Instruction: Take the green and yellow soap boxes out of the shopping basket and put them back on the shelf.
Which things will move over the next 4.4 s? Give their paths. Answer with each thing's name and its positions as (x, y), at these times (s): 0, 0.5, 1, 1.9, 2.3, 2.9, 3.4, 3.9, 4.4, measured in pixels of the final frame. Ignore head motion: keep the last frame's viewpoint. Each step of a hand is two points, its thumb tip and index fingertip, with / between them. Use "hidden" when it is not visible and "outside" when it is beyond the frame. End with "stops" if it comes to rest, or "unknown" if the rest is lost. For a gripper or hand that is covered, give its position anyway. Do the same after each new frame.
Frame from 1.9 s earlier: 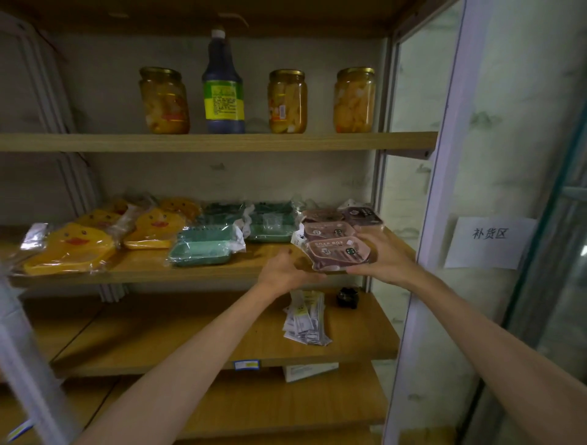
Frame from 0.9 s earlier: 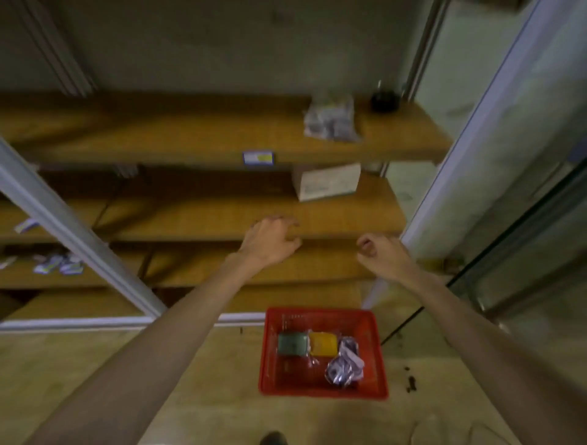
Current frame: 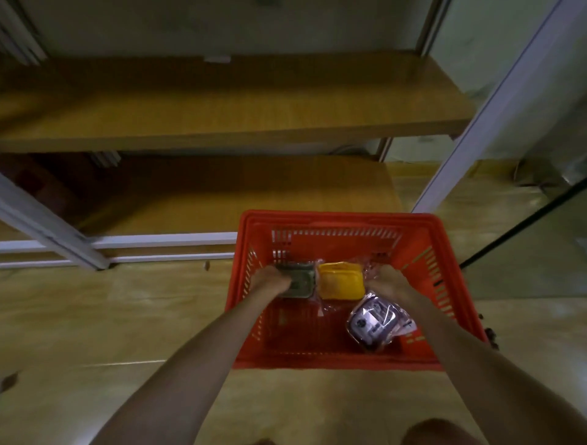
green soap box: (296, 281) (292, 280) (294, 270) (302, 263) (306, 256) outside hidden hidden hidden
yellow duck soap box: (340, 281) (340, 281) (337, 281) (318, 297) (326, 289) (416, 158) hidden hidden hidden
left hand: (285, 277)/(280, 280) (294, 281)/(296, 299) (286, 279)/(282, 277) (287, 269)/(284, 264) (290, 264)/(289, 261) (213, 58)/(206, 68) unknown
right hand: (365, 286)/(366, 288) (359, 291)/(360, 295) (347, 291)/(360, 274) (340, 296)/(342, 298) (336, 278)/(347, 282) (476, 133)/(477, 139) unknown

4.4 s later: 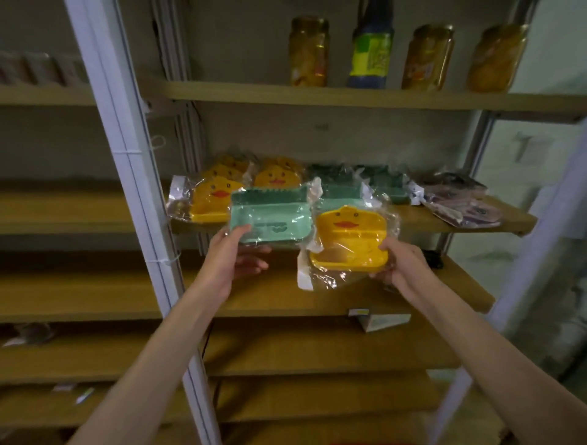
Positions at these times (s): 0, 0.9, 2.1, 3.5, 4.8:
green soap box: (271, 217) (221, 187) (246, 173) (391, 196) (391, 200)
yellow duck soap box: (349, 239) (282, 195) (280, 203) stops
left hand: (250, 225)/(252, 226) (202, 193)/(197, 191) (225, 183)/(228, 186) (411, 221)/(406, 201) (411, 214)/(401, 204)
right hand: (375, 246)/(371, 246) (300, 194)/(303, 198) (306, 179)/(302, 165) (424, 192)/(431, 195) (472, 226)/(460, 202)

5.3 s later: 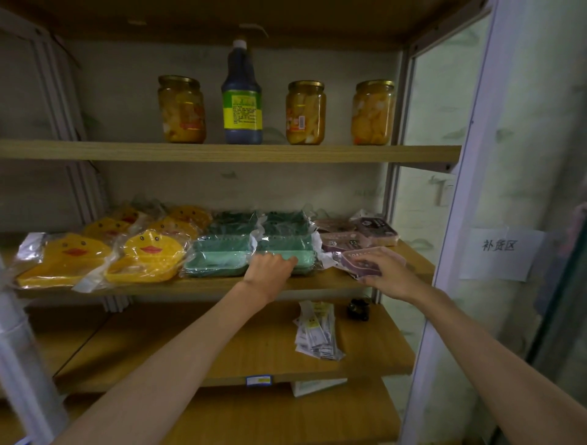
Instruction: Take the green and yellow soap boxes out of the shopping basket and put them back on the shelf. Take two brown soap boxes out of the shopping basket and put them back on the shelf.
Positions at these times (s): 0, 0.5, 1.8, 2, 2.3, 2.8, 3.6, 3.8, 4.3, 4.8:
pinkish-brown soap box: (369, 261) (362, 260) (353, 261) stops
left hand: (284, 267)/(289, 256) (287, 269)/(287, 259) (295, 292)/(297, 273) (300, 311)/(303, 292) (324, 354)/(322, 333) outside outside outside outside outside
right hand: (359, 282)/(351, 257) (348, 281)/(340, 258) (345, 290)/(343, 259) (353, 305)/(352, 288) (362, 364)/(361, 362) outside outside outside outside outside

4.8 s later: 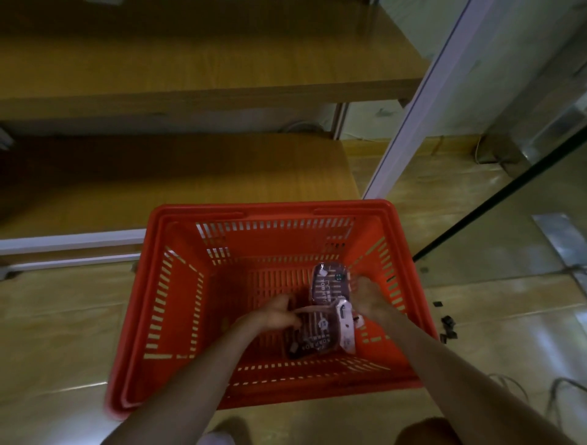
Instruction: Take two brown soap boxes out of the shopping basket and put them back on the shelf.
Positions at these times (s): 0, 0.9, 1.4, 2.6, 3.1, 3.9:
dark brown soap box: (315, 332) (268, 278) (260, 231) hidden hidden hidden
dark brown soap box: (330, 284) (314, 295) (350, 248) hidden hidden hidden
left hand: (297, 323)/(299, 305) (247, 306)/(257, 290) (229, 238)/(237, 226) unknown
right hand: (351, 293)/(345, 297) (315, 298)/(318, 292) (357, 265)/(357, 262) unknown

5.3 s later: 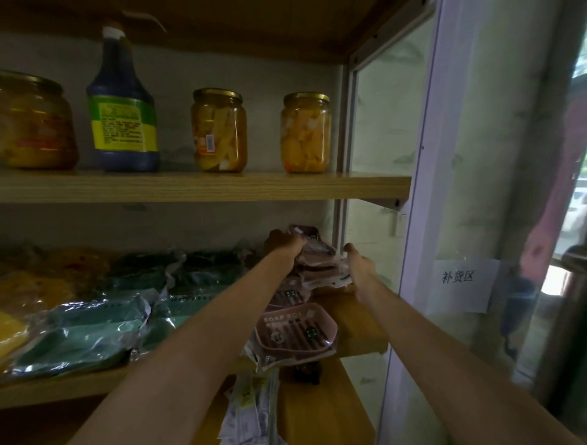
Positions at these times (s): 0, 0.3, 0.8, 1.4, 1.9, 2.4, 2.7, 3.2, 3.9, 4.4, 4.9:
left hand: (304, 235)/(289, 241) (303, 244)/(298, 250) (303, 252)/(299, 248) (226, 276)/(231, 265) outside outside outside outside outside outside outside
right hand: (343, 249)/(343, 264) (328, 259)/(342, 254) (329, 255)/(332, 247) (256, 262)/(261, 256) (75, 287)/(94, 253) outside unknown

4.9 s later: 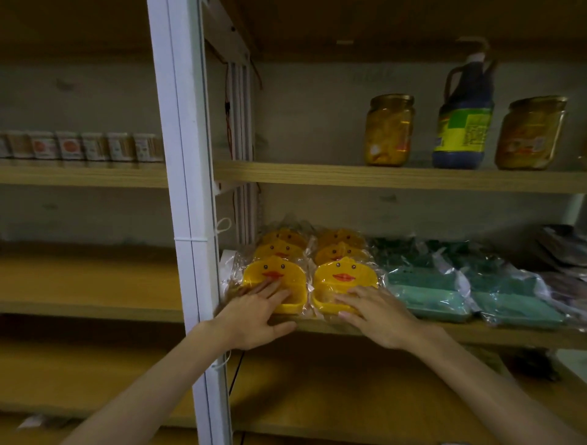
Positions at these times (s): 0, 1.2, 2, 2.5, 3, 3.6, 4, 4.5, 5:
left hand: (295, 321)/(293, 285) (303, 224)/(294, 233) (317, 225)/(303, 228) (384, 280)/(383, 258) (459, 310)/(446, 286) (484, 323)/(447, 305) (476, 277)/(445, 263) (414, 256)/(414, 252) (417, 242)/(403, 250)
right hand: (341, 313)/(332, 292) (338, 232)/(342, 225) (346, 229)/(350, 217) (392, 249)/(386, 239) (503, 288)/(497, 285) (531, 306)/(483, 303) (499, 250)/(487, 244) (477, 255)/(459, 244) (456, 240)/(455, 250)

